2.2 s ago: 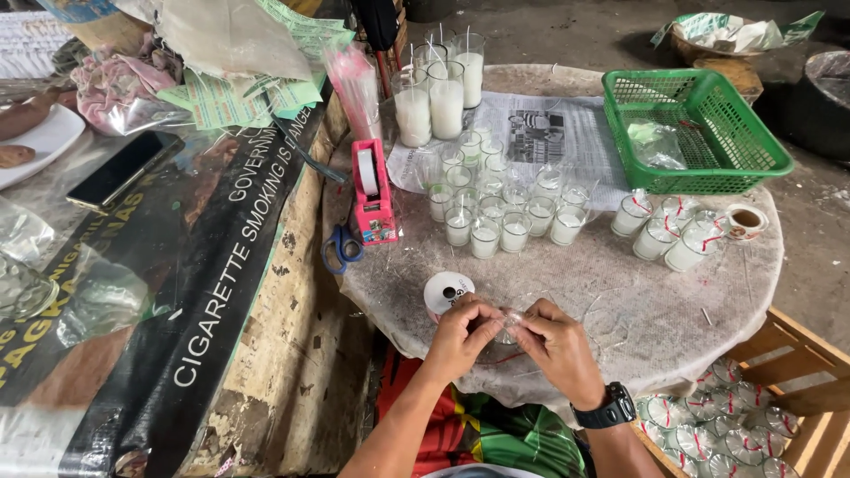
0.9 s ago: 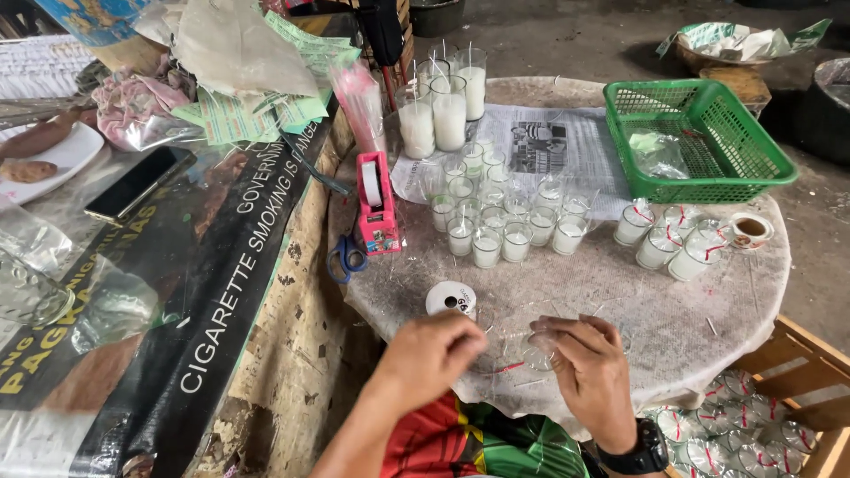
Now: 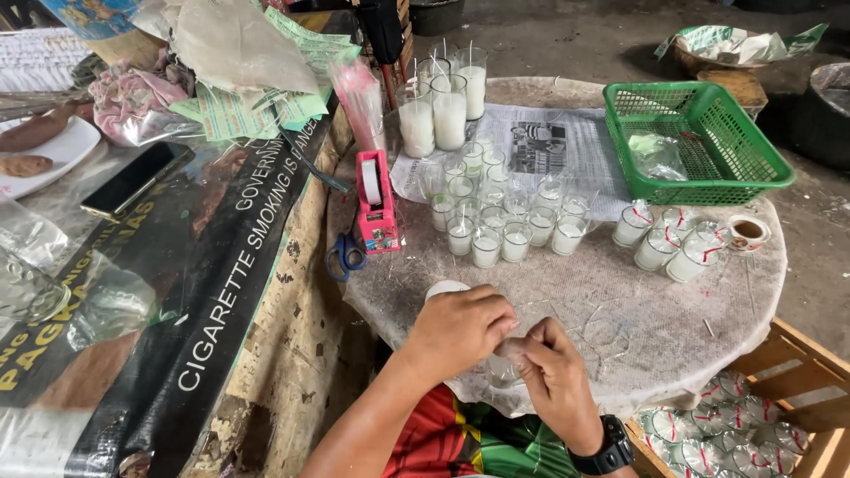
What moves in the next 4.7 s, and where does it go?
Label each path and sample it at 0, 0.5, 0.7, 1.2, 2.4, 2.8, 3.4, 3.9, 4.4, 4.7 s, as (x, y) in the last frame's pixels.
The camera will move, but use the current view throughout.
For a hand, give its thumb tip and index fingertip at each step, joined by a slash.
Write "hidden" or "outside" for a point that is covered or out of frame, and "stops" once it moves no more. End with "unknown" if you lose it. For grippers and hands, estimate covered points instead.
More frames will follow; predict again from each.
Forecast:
small glass candle in clear wrap: (505, 365) (516, 325) (503, 341) (539, 327) (521, 335) (510, 333) (508, 341) (507, 346) (513, 350) (512, 341)
left hand: (517, 321)/(503, 323) (517, 359)/(517, 371) (531, 371)/(541, 380) (524, 341)/(521, 342) (488, 338)/(489, 358) (500, 360)/(496, 375) (496, 336)/(512, 340) (508, 332)/(505, 322) (515, 330)/(511, 338) (515, 313)/(509, 317)
right hand: (510, 355)/(501, 349) (555, 318)/(540, 314) (552, 333)/(535, 335) (578, 315)/(567, 319) (528, 325)/(531, 330) (516, 320)/(518, 322) (516, 335)/(516, 332) (512, 325)/(505, 331) (526, 328)/(511, 320) (525, 325)/(520, 323)

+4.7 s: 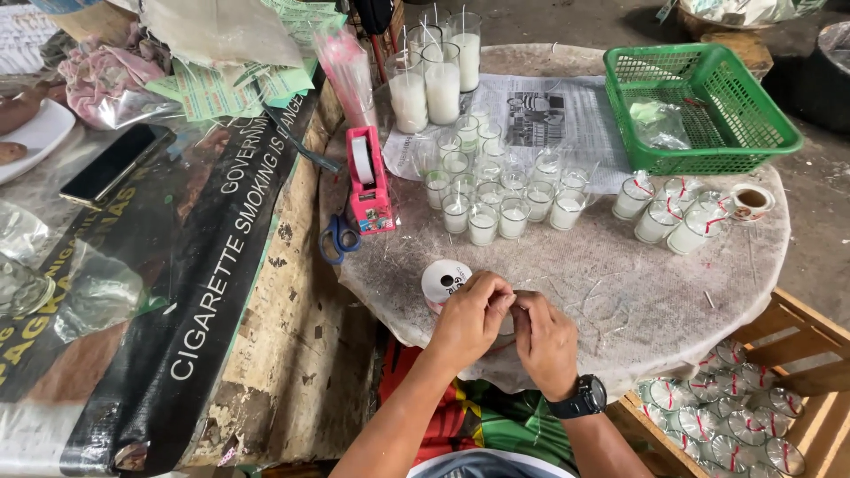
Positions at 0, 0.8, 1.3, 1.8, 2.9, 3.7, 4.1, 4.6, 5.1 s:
left hand: (509, 295)/(503, 299) (500, 297)/(497, 310) (499, 313)/(492, 309) (494, 298)/(482, 303) (464, 278)/(455, 268) (514, 295)/(508, 303) (492, 294)/(490, 296) (509, 301)/(505, 301) (508, 301)/(503, 300)
right hand: (520, 305)/(515, 304) (506, 324)/(513, 308) (529, 321)/(531, 322) (525, 367)/(532, 392) (597, 394)/(577, 382) (509, 341)/(501, 335) (513, 311)/(509, 305) (523, 306)/(524, 317) (523, 307)/(521, 307)

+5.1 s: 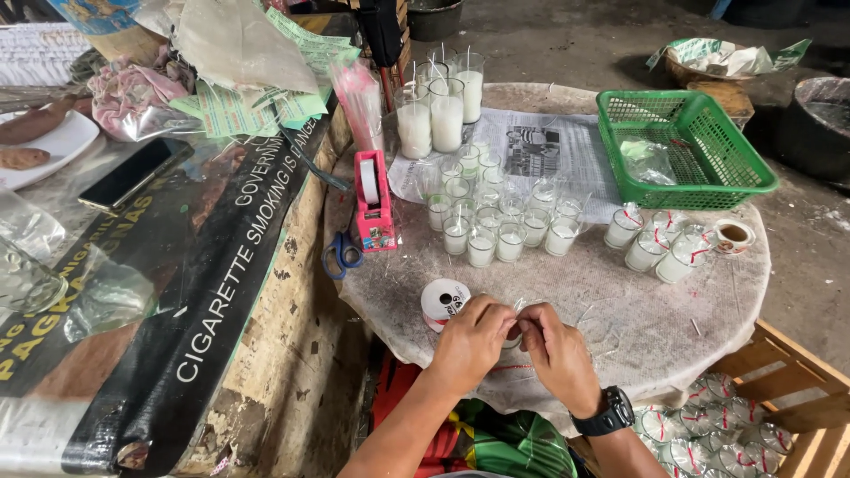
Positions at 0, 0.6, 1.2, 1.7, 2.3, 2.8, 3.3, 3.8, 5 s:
blue-handled scissors: (341, 252) (341, 252) (341, 252) (341, 252) (338, 266) (336, 274) (418, 355) (430, 402) (426, 345)
left hand: (513, 318)/(508, 317) (507, 319)/(505, 328) (481, 313)/(467, 316) (483, 319)/(473, 324) (358, 244)/(339, 234) (335, 280)/(315, 254) (431, 366)/(429, 332) (439, 441)/(456, 402) (450, 362)/(450, 343)
right hand: (526, 326)/(524, 325) (513, 335)/(517, 327) (556, 370)/(557, 372) (560, 343)/(557, 350) (517, 341)/(518, 330) (496, 346)/(500, 343) (470, 336)/(476, 297) (508, 328)/(496, 323) (572, 313)/(573, 283)

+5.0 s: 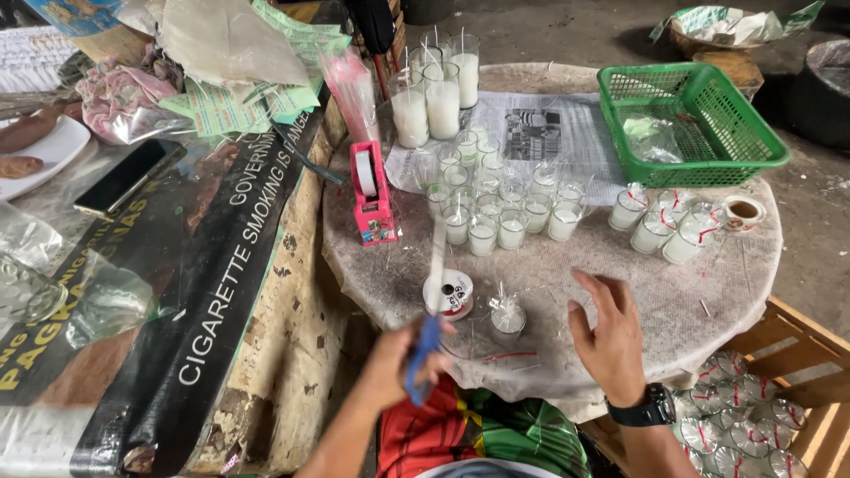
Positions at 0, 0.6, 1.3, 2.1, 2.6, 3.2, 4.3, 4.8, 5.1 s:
blue-handled scissors: (426, 343) (344, 251) (344, 281) (347, 263) stops
left hand: (452, 358)/(451, 339) (355, 263)/(333, 256) (344, 282)/(331, 284) (511, 355)/(503, 345) (481, 287)/(481, 290) (495, 288)/(496, 290) (516, 331)/(514, 331) (515, 312)/(510, 315) (516, 306)/(515, 312)
right hand: (576, 303)/(576, 272) (503, 329)/(521, 291) (528, 347)/(536, 329) (534, 346)/(538, 349) (528, 332)/(543, 290) (531, 299)/(528, 278) (528, 324)/(531, 268) (528, 316)/(518, 300) (539, 312)/(530, 305)

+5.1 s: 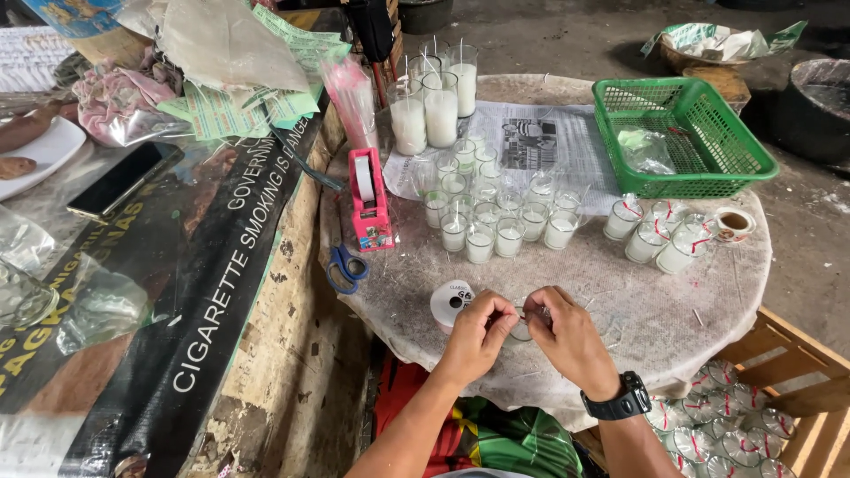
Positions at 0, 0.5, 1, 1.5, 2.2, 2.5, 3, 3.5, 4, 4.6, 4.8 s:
small glass candle in clear wrap: (522, 327) (516, 324) (518, 325) (515, 323) (508, 311) (511, 311) (510, 319) (512, 316) (514, 317) (516, 313) (515, 309)
blue-handled scissors: (347, 267) (347, 267) (347, 267) (347, 267) (347, 267) (347, 267) (347, 267) (347, 267) (347, 288) (347, 313) (407, 374)
left hand: (516, 310)/(514, 316) (514, 307)/(502, 300) (511, 309)/(507, 310) (509, 306)/(506, 307) (506, 334)/(500, 332) (498, 331)/(492, 329) (494, 320)/(477, 333) (524, 355)/(504, 364) (366, 260)/(351, 247) (365, 322)/(350, 292) (421, 381)/(422, 350)
right hand: (537, 316)/(528, 310) (530, 318)/(526, 312) (532, 313)/(531, 311) (522, 314)/(521, 310) (521, 303)/(522, 297) (511, 309)/(512, 287) (515, 300)/(503, 303) (517, 298)/(505, 302) (493, 337)/(525, 286) (510, 331)/(536, 306) (516, 327)/(535, 301)

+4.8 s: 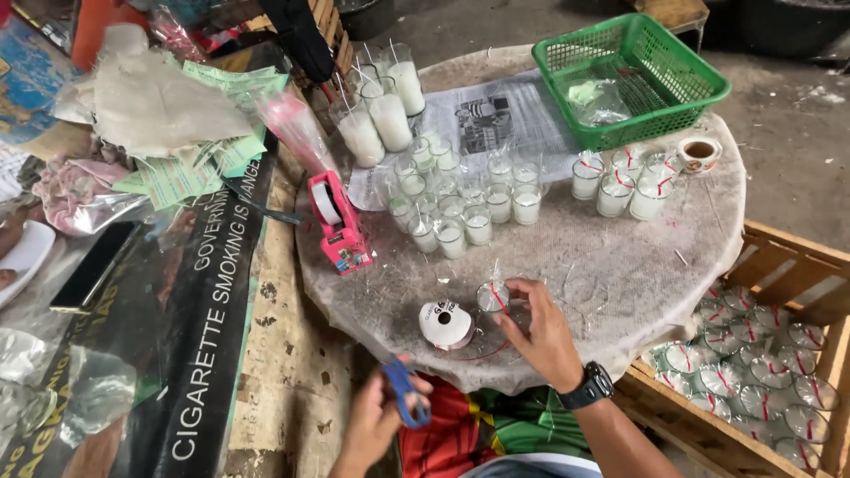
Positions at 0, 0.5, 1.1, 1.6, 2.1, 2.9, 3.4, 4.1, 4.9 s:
small glass candle in clear wrap: (493, 299) (491, 299) (495, 300) (497, 294) (497, 289) (489, 298) (555, 219) (560, 208) (565, 194)
blue-handled scissors: (402, 388) (488, 411) (498, 372) (431, 346) (442, 325) (395, 313) (348, 347) (319, 342) (331, 286)
small glass candle in clear wrap: (526, 204) (526, 204) (526, 204) (526, 204) (526, 204) (526, 204) (526, 204) (525, 204) (484, 290)
left hand: (415, 393)/(413, 360) (487, 437)/(500, 419) (508, 389)/(499, 386) (459, 386)/(423, 328) (446, 353)/(421, 307) (418, 330)/(383, 303) (376, 364)/(344, 342) (337, 336)/(323, 335) (329, 275)/(323, 275)
right hand: (496, 316)/(510, 286) (520, 302)/(519, 304) (520, 305)/(520, 308) (501, 298)/(489, 271) (503, 296)/(483, 299) (485, 307)/(483, 287) (553, 225)/(566, 205) (528, 224)/(526, 199) (487, 304)/(486, 294)

